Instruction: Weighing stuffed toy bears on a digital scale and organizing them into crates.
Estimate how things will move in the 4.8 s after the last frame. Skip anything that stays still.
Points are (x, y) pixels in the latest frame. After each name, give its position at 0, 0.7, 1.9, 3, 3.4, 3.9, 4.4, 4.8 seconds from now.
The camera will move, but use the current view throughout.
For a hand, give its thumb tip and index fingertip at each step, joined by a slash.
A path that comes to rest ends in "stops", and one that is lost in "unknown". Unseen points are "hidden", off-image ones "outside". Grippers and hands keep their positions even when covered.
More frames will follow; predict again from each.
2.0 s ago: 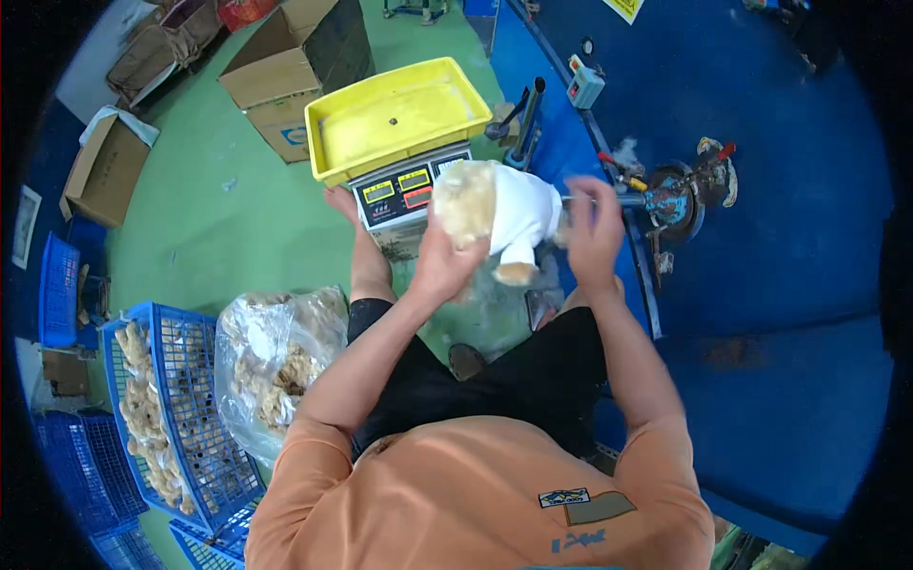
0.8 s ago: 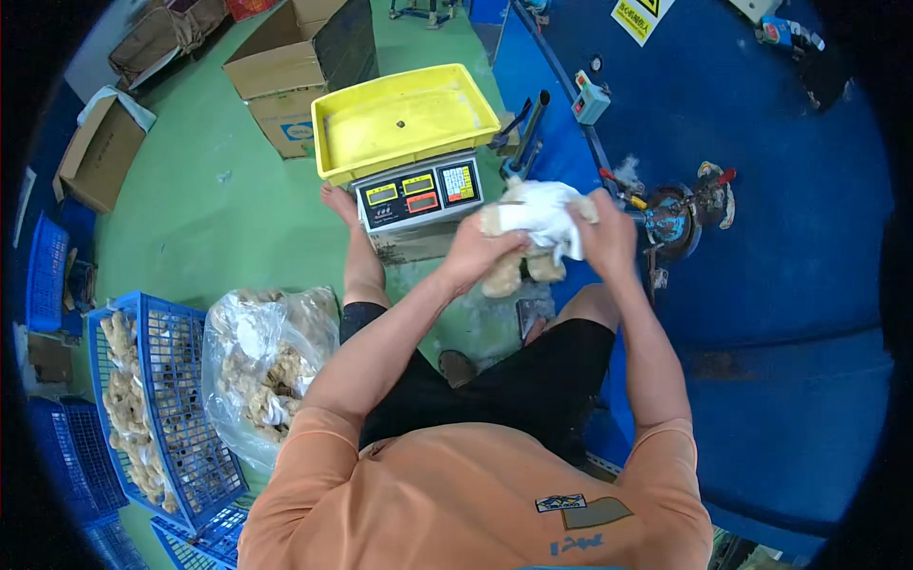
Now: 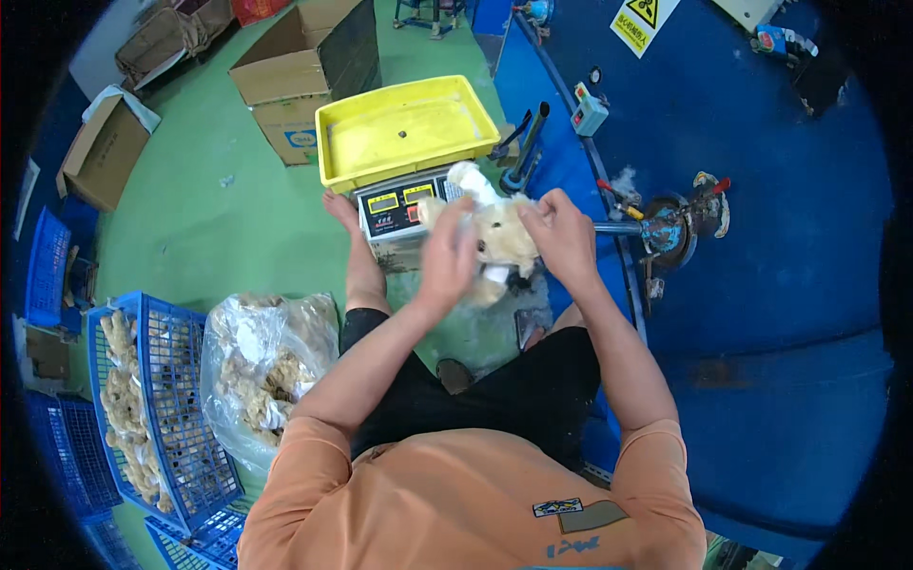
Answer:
beige teddy bear in white shirt: (488, 235) (487, 246) (528, 233) (479, 247) (476, 225) (368, 125) (377, 116) (377, 116)
left hand: (479, 226)/(469, 200) (473, 238)/(484, 226) (514, 232)/(532, 225) (456, 252)/(466, 254) (470, 220)/(458, 215) (349, 131)/(346, 130) (336, 217)/(331, 207) (354, 167)/(341, 135)
right hand: (527, 210)/(543, 212) (522, 223)/(527, 202) (561, 222)/(559, 213) (518, 244)/(537, 187) (525, 234)/(546, 183) (535, 194)/(542, 186) (535, 187)/(545, 196) (535, 191)/(546, 198)

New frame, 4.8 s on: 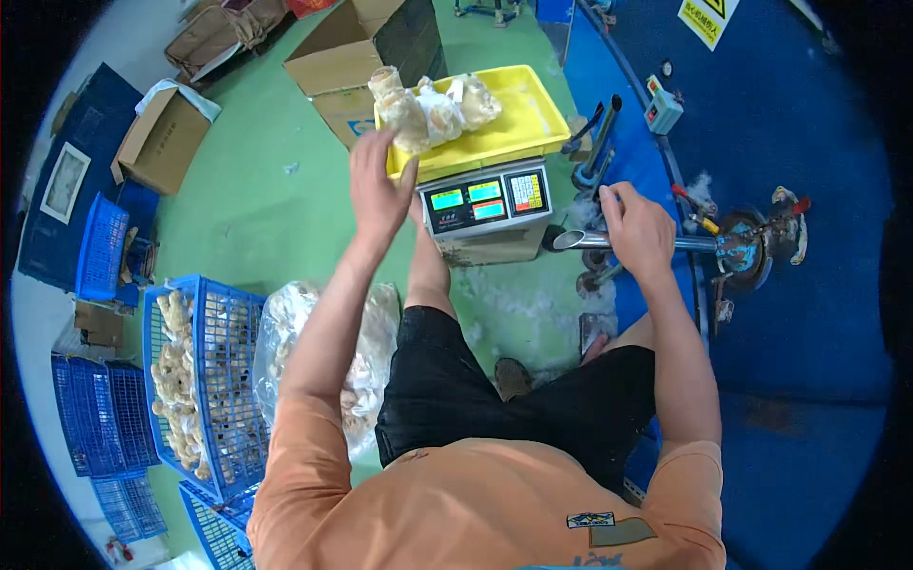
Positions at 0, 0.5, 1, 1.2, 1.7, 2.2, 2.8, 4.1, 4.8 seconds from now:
beige teddy bear in white shirt: (434, 111) (437, 108) (402, 145) (232, 231) hidden hidden hidden hidden hidden
beige teddy bear in white shirt: hidden hidden hidden hidden hidden (325, 396) (344, 307) (517, 279) (553, 238)
left hand: (413, 167)/(397, 134) (462, 118)/(453, 100) (410, 164)/(405, 134) (248, 243)/(232, 224) (322, 340)/(323, 343) (327, 387)/(316, 390) (317, 320)/(321, 297) (512, 256)/(514, 239) (557, 213)/(564, 198)
right hand: (606, 198)/(617, 206) (610, 198)/(619, 205) (619, 191)/(625, 195) (630, 182)/(635, 192) (640, 181)/(638, 188) (654, 179)/(649, 188) (557, 234)/(550, 232) (532, 284)/(536, 270) (560, 255)/(574, 253)

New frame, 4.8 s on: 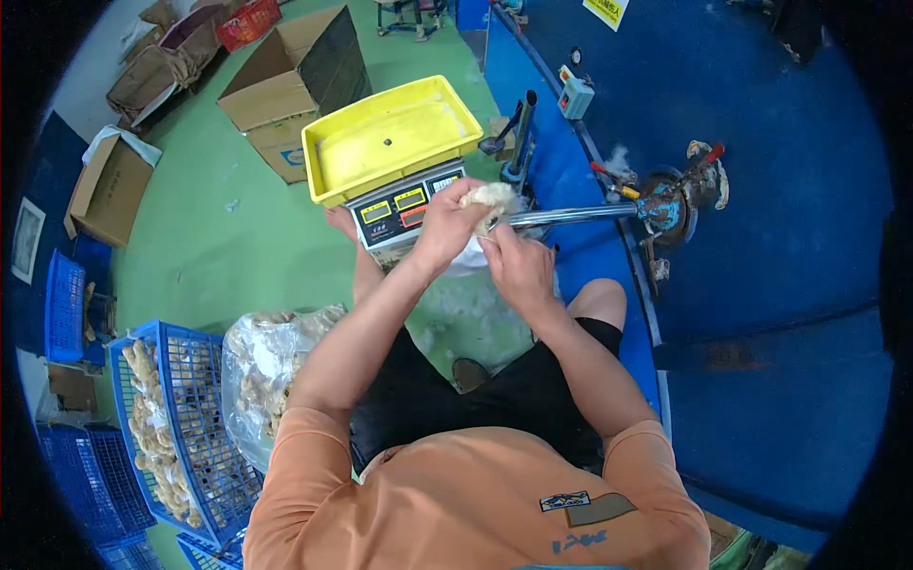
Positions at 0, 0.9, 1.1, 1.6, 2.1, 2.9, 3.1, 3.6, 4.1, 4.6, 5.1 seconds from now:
beige teddy bear in white shirt: (478, 228) (508, 243) (519, 238) (532, 238) (468, 243) (542, 228) (534, 229) (490, 230) (557, 212) (517, 212) (531, 231)
left hand: (478, 205)/(484, 189) (490, 268)/(484, 244) (516, 287)/(516, 271) (500, 243)/(499, 217) (447, 227)/(449, 207) (474, 207)/(495, 205) (459, 199)/(482, 203) (410, 195)/(439, 191) (488, 199)/(503, 203) (440, 206)/(457, 209) (477, 218)/(481, 216)
right hand: (487, 243)/(500, 239) (542, 219)/(552, 222) (555, 218)/(565, 220) (531, 234)/(544, 215) (472, 222)/(492, 211) (538, 235)/(541, 211) (529, 235)/(533, 214) (475, 226)/(493, 213) (573, 177)/(589, 189) (525, 179)/(543, 191) (534, 234)/(528, 207)

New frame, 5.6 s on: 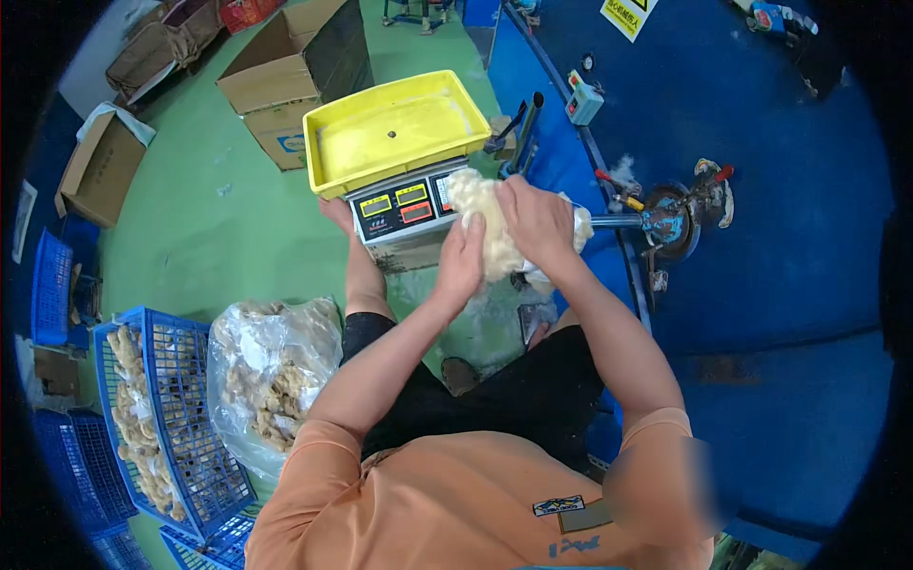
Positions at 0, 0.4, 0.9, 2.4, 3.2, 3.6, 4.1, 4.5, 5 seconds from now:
beige teddy bear in white shirt: (511, 232) (511, 213) (502, 253) (488, 227) (484, 244) (500, 248) (510, 235) (499, 235) (498, 231)
left hand: (470, 212)/(479, 219) (482, 189)/(484, 209) (466, 229)/(459, 216) (478, 250)/(476, 227) (460, 222)/(461, 216) (488, 212)/(492, 196) (472, 192)/(490, 188) (478, 192)/(490, 184) (474, 206)/(489, 194)
right hand: (498, 197)/(518, 205) (525, 183)/(533, 194) (523, 190)/(535, 200) (525, 220)/(541, 226) (521, 213)/(550, 219) (504, 224)/(524, 198) (504, 232)/(519, 186) (509, 234)/(516, 198) (516, 226)/(520, 199)

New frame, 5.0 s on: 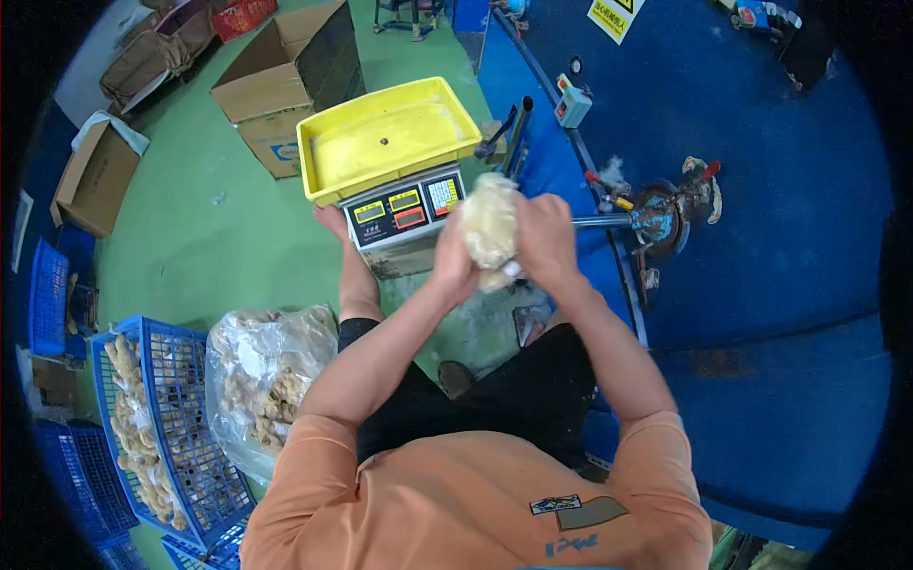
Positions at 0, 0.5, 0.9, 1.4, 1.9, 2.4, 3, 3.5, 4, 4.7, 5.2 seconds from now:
beige teddy bear in white shirt: (492, 232) (486, 232) (501, 234) (480, 238) (400, 212) (370, 132) (370, 126) (368, 128) (396, 236) (450, 247) (465, 240)
left hand: (468, 208)/(483, 197) (470, 234)/(469, 206) (474, 232)/(472, 208) (509, 250)/(489, 207) (424, 224)/(411, 179) (394, 165)/(389, 133) (366, 203)/(354, 174) (364, 132)/(366, 118) (400, 259)/(378, 234) (458, 262)/(443, 238) (488, 254)/(479, 227)
right hand: (510, 227)/(514, 200) (505, 232)/(504, 210) (511, 234)/(515, 209) (491, 241)/(499, 213) (481, 240)/(489, 233) (475, 226)/(491, 230) (510, 186)/(528, 201) (514, 187)/(529, 199) (518, 184)/(533, 196) (530, 178)/(542, 195) (531, 177)/(542, 188)

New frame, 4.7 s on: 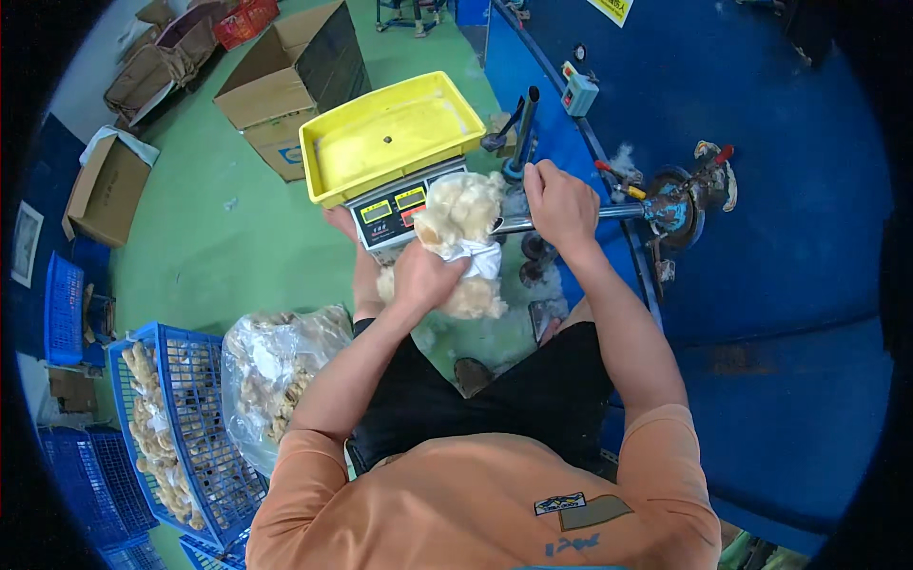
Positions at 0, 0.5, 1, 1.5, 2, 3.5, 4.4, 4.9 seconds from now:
beige teddy bear in white shirt: (456, 245) (470, 238) (472, 228) (185, 324) (130, 386) hidden hidden hidden
beige teddy bear in white shirt: hidden hidden hidden hidden hidden (452, 301) (452, 264) (527, 233)
left hand: (463, 261)/(448, 237) (492, 251)/(483, 224) (491, 252)/(488, 225) (183, 341)/(170, 333) (301, 374)/(300, 377) (400, 285)/(390, 264) (442, 248)/(442, 231) (490, 207)/(496, 186)
right hand: (532, 172)/(547, 189) (534, 170)/(546, 181) (544, 181)/(547, 170) (562, 153)/(565, 163) (580, 156)/(581, 170) (458, 265)/(454, 263) (471, 278)/(474, 271) (579, 229)/(581, 231)

